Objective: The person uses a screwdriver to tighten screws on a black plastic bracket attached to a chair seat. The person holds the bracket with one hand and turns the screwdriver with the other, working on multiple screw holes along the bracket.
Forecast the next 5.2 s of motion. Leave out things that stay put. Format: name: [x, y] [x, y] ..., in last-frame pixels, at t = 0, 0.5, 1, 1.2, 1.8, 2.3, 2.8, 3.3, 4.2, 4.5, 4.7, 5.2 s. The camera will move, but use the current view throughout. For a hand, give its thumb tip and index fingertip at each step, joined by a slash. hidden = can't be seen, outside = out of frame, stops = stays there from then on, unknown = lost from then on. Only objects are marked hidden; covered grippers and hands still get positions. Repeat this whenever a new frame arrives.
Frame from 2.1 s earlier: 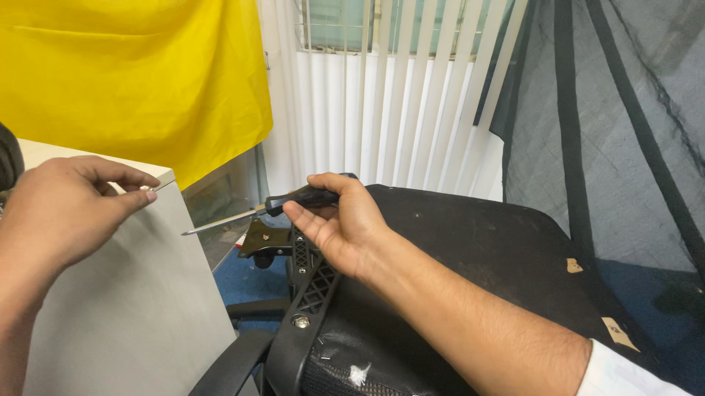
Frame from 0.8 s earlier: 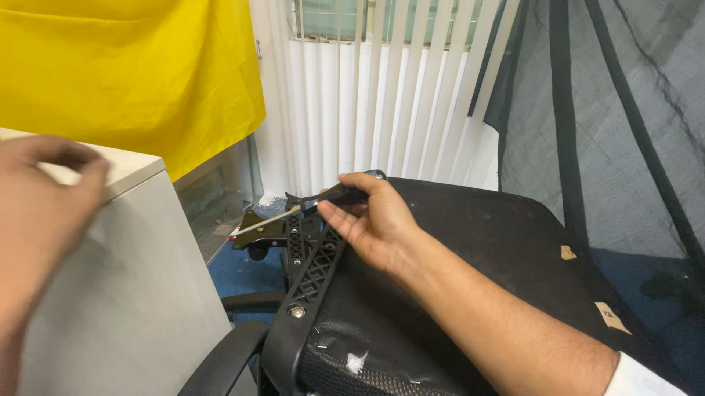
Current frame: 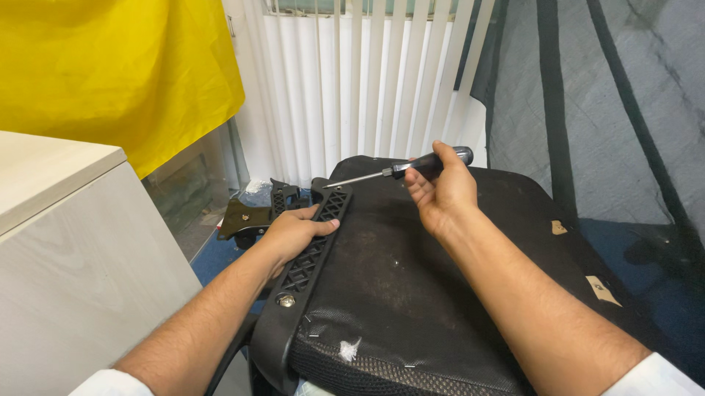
black-handled screwdriver: [403, 169] [406, 159] [424, 158] [419, 149] [361, 176] [354, 179] [346, 176] [313, 184] [330, 176] stops
shiny round-headed screw: [286, 300] [286, 300] [286, 300] [286, 300] [286, 300] [286, 300] [286, 300] [322, 275] stops
left hand: [335, 223]/[331, 210] [350, 215]/[337, 198] [332, 233]/[350, 209] [322, 241]/[347, 215] [314, 259]/[348, 221] [328, 252]/[351, 216] [344, 233]/[357, 226] [355, 235]/[357, 245] stops
right hand: [439, 142]/[429, 155] [432, 110]/[432, 126] [441, 106]/[443, 120] [434, 98]/[440, 115] [358, 126]/[381, 122] [347, 138]/[373, 98] [319, 130]/[367, 105] [277, 170]/[296, 126] [316, 124]/[334, 114] [317, 119]/[337, 115] [321, 120]/[341, 117] [316, 120]/[333, 103]

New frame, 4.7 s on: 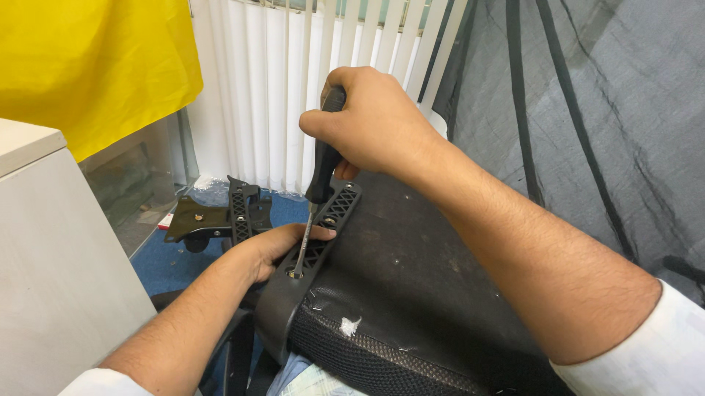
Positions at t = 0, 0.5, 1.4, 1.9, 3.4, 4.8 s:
black-handled screwdriver: [321, 179] [318, 178] [306, 177] [309, 178] [302, 179] [305, 188]
left hand: [331, 235]/[332, 248] [331, 235]/[333, 248] [331, 231]/[324, 218] [296, 186]/[323, 172] [350, 235]/[331, 201] [343, 242]/[340, 211]
right hand: [313, 121]/[330, 119] [307, 120]/[323, 105] [289, 140]/[298, 96] [300, 135]/[290, 105] [282, 119]/[285, 76] [279, 149]/[291, 141]

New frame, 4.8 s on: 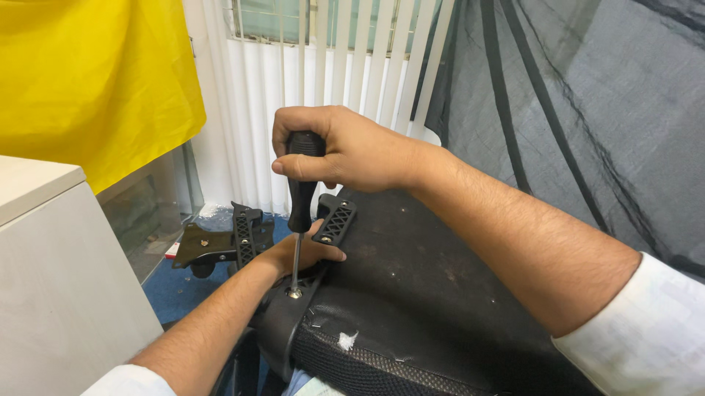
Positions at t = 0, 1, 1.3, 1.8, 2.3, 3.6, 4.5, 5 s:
black-handled screwdriver: [301, 207] [310, 202] [305, 199] [306, 199] [309, 200] [311, 200] [322, 205] [333, 203]
left hand: [343, 257]/[338, 226] [330, 248]/[320, 275] [330, 248]/[320, 273] [334, 248]/[318, 274] [331, 247]/[318, 274] [329, 247]/[320, 271] stops
right hand: [274, 172]/[285, 163] [289, 164]/[314, 163] [282, 162]/[304, 152] [278, 154]/[311, 150] [280, 158]/[310, 151] [293, 169]/[329, 151] [314, 188]/[346, 174] [326, 180]/[347, 170]

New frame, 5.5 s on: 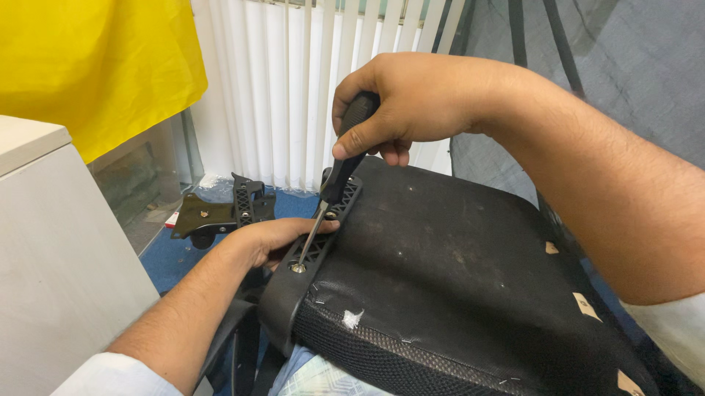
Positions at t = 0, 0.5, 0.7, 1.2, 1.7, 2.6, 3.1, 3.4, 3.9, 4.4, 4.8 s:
black-handled screwdriver: [336, 180] [328, 182] [327, 184] [306, 175] [301, 174] stops
right hand: [334, 154]/[351, 136] [350, 163]/[338, 135] [354, 178]/[321, 149] [299, 144]/[306, 102] [289, 144]/[268, 90] [291, 126]/[268, 79] [282, 139]/[263, 82] [276, 124]/[276, 96] [293, 122]/[272, 79] [290, 128]/[274, 72] [287, 127]/[281, 87]

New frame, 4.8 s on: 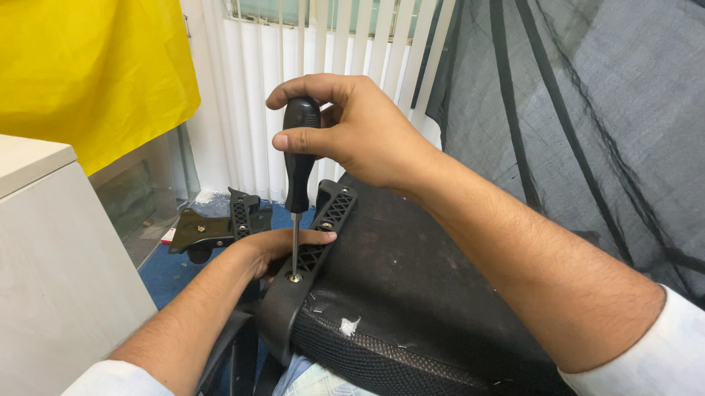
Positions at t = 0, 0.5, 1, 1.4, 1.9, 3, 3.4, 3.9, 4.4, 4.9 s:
right hand: [281, 147]/[275, 110] [273, 139]/[268, 112] [296, 134]/[273, 101] [293, 144]/[276, 103] [294, 139]/[287, 112] [285, 134]/[286, 111] [295, 137]/[281, 94] [283, 138]/[277, 104] [283, 138]/[282, 109] [285, 132]/[285, 118]

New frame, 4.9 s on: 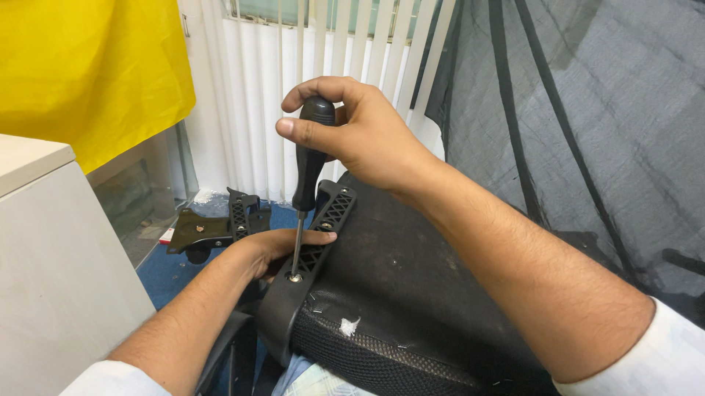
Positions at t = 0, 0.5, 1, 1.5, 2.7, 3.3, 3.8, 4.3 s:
right hand: [286, 133]/[287, 119] [293, 133]/[280, 108] [293, 131]/[280, 100] [290, 124]/[284, 89] [289, 130]/[283, 88] [294, 131]/[283, 98] [293, 132]/[286, 103] [300, 128]/[298, 112]

